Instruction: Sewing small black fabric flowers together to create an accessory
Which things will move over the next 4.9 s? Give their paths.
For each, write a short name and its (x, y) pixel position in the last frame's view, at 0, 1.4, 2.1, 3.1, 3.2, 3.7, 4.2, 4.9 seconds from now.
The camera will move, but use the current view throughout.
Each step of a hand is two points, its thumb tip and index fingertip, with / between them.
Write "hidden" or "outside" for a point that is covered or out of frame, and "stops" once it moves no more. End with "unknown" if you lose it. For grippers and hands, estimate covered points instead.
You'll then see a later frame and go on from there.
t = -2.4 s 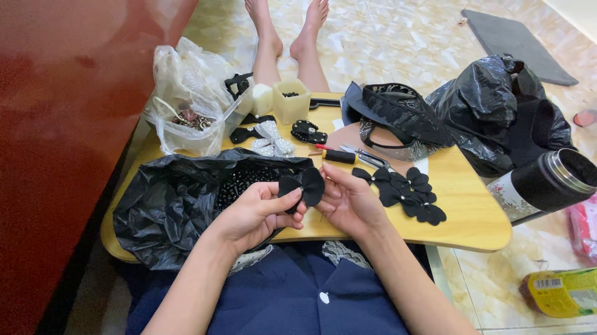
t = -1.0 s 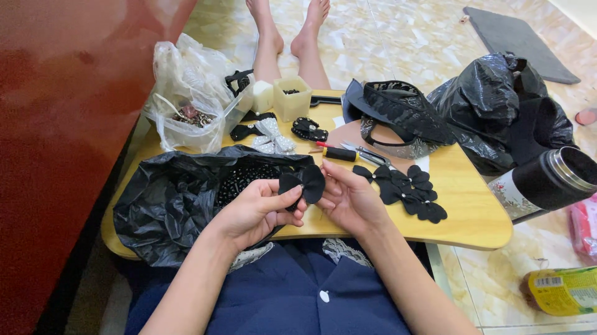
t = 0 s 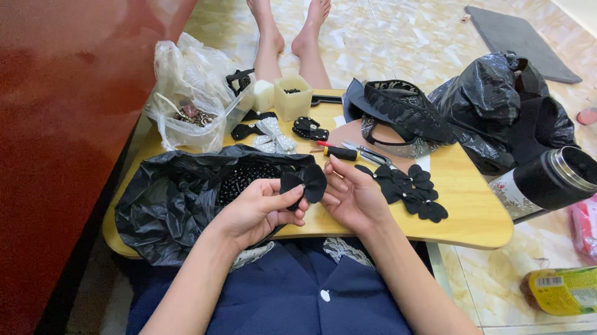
black fabric bow with rhinestone: (304, 184) (302, 183) (302, 177) (297, 158) (301, 159) (326, 155) stops
left hand: (304, 190)/(307, 199) (303, 187)/(305, 197) (302, 181)/(304, 190) (302, 163)/(302, 175) (307, 166)/(307, 177) (300, 157)/(313, 179) (315, 170)/(321, 168) (317, 165)/(322, 177)
right hand: (330, 158)/(325, 167) (334, 154)/(327, 164) (343, 148)/(334, 159) (309, 152)/(309, 150) (305, 157)/(305, 160) (334, 143)/(330, 155) (331, 148)/(323, 152) (333, 148)/(327, 152)

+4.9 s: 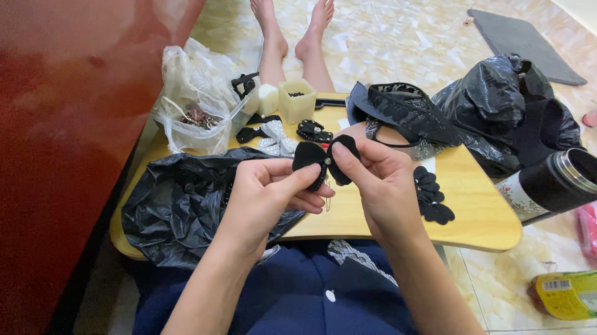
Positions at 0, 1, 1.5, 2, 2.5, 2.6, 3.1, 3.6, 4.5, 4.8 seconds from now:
black fabric bow with rhinestone: (326, 161) (338, 153) (323, 161) (317, 165) (323, 160) (324, 159) (319, 159) (336, 150) (301, 157) (278, 154)
left hand: (320, 168)/(325, 180) (288, 147)/(304, 157) (314, 156)/(317, 153) (309, 154)/(308, 155) (305, 154)/(307, 153) (308, 152)/(307, 150) (297, 146)/(304, 152) (272, 139)/(292, 150) (292, 144)/(296, 144) (268, 142)/(272, 146)
right hand: (336, 151)/(330, 155) (349, 144)/(342, 151) (329, 146)/(323, 150) (321, 150)/(310, 150) (330, 146)/(323, 153) (330, 144)/(325, 151) (325, 145)/(319, 149) (350, 140)/(342, 143) (331, 152)/(301, 163) (325, 168)/(319, 180)

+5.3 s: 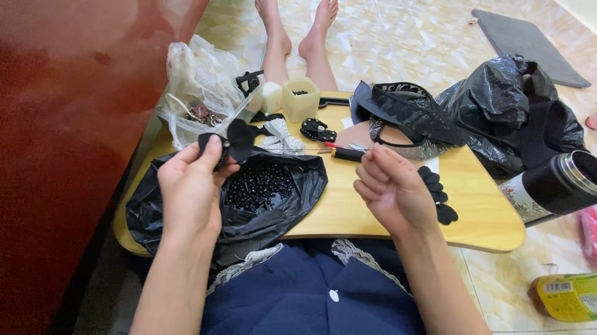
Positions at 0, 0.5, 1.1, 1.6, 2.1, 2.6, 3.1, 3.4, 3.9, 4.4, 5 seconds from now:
black fabric bow with rhinestone: (226, 144) (210, 144) (309, 172) (318, 175) (321, 176) (322, 177) (322, 177) (322, 174) (330, 168) (332, 174) (329, 177)
left hand: (216, 138)/(223, 143) (199, 138)/(206, 144) (305, 156)/(307, 156) (315, 158)/(318, 161) (319, 160)/(322, 162) (322, 164)/(325, 165) (323, 164)/(326, 163) (321, 161)/(325, 164) (308, 135)/(323, 150) (314, 162)/(314, 158) (327, 169)/(326, 173)
right hand: (375, 150)/(365, 155) (390, 150)/(386, 157) (319, 176)/(315, 175) (329, 167)/(323, 188) (331, 170)/(328, 190) (332, 175)/(330, 193) (329, 180)/(323, 186) (328, 180)/(324, 184) (327, 182)/(328, 184) (337, 180)/(344, 197) (336, 183)/(325, 175)

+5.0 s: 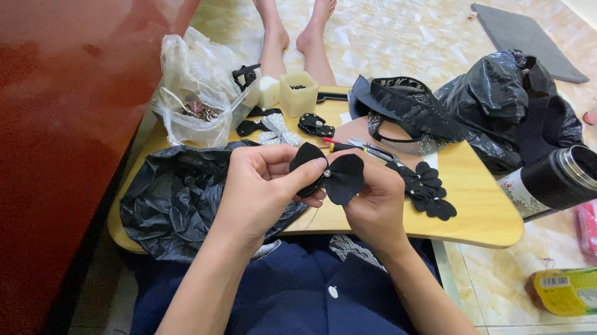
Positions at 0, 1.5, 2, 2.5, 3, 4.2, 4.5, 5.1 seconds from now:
black fabric bow with rhinestone: (327, 173) (324, 169) (326, 169) (325, 169) (327, 169) (327, 173) (314, 168) (285, 162)
sewing needle with black thread: hidden hidden hidden hidden hidden hidden (352, 148) (388, 139)
left hand: (325, 165)/(324, 169) (321, 159)/(321, 166) (324, 161)/(322, 168) (322, 160)/(318, 170) (324, 160)/(323, 165) (325, 166)/(324, 170) (311, 160)/(304, 172) (290, 160)/(286, 175)
right hand: (334, 179)/(323, 171) (335, 174)/(329, 173) (333, 175)/(332, 174) (333, 173)/(329, 177) (334, 172)/(329, 165) (325, 181)/(346, 161) (352, 142)/(337, 144) (376, 129)/(372, 131)

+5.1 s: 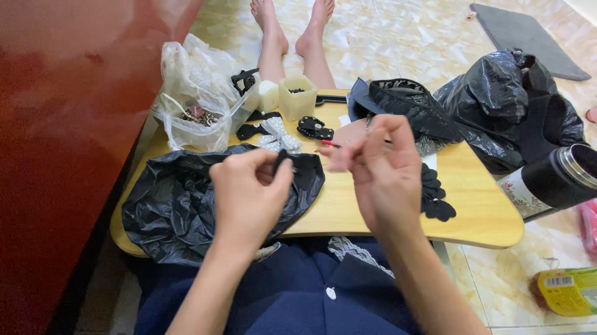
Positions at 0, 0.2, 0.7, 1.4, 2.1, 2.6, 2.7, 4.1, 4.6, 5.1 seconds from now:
black fabric bow with rhinestone: (284, 165) (252, 155) (308, 182) (363, 192) stops
sewing needle with black thread: (384, 141) (408, 130) (451, 126) (289, 182) (292, 182) (289, 178) (288, 178) (294, 174) (297, 170) (301, 174)
left hand: (289, 163)/(286, 178) (248, 149)/(249, 153) (294, 169)/(290, 170) (251, 194)/(257, 191) (273, 194)/(268, 192) (286, 166)/(279, 160) (284, 166)/(279, 160) (289, 167)/(288, 156) (302, 173)/(298, 166) (259, 160)/(251, 153)
right hand: (373, 132)/(369, 134) (414, 122)/(409, 130) (468, 110)/(451, 122) (294, 187)/(292, 183) (297, 189)/(296, 184) (293, 182)/(282, 174) (294, 184)/(283, 174) (296, 180)/(293, 174) (297, 175)/(300, 162) (304, 180)/(304, 175)

